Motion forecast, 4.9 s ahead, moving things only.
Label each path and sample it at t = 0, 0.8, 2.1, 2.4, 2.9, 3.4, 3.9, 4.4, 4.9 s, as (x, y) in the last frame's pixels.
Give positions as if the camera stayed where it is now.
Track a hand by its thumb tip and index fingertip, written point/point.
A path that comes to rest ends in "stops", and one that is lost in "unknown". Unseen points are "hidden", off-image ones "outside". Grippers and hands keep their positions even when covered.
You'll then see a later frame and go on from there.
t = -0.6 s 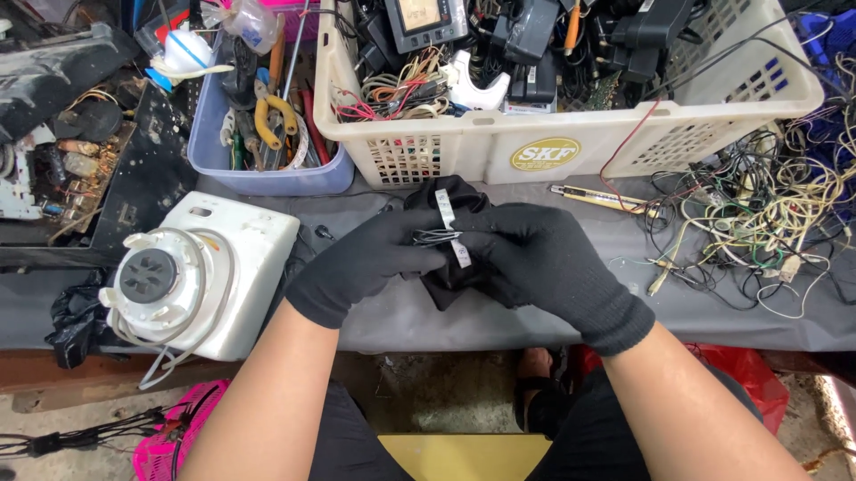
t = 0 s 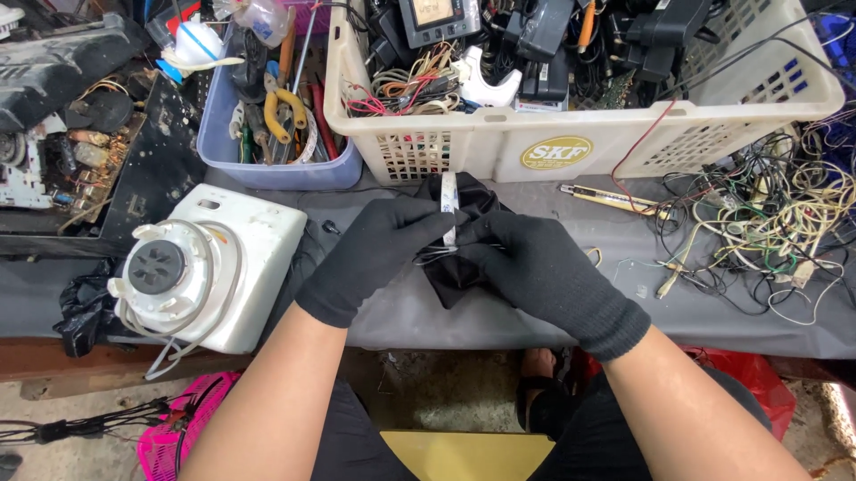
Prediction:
thin dark wire bundle with white ribbon cable: (451, 240) (473, 227) (479, 245) (500, 244) (532, 273) (583, 231) (649, 156) (621, 111) (607, 118)
left hand: (453, 215)/(460, 217) (478, 241)/(483, 232) (490, 241)/(496, 212) (467, 234)/(482, 224) (519, 254)/(527, 242) (572, 222)/(554, 213) (641, 148)/(625, 132) (607, 93)/(602, 87) (609, 101)/(607, 98)
right hand: (467, 247)/(465, 245) (496, 234)/(492, 236) (495, 237)/(490, 247) (513, 234)/(507, 241) (537, 235)/(532, 247) (593, 254)/(583, 242) (648, 193)/(629, 211) (636, 154)/(613, 149) (697, 170)/(673, 179)

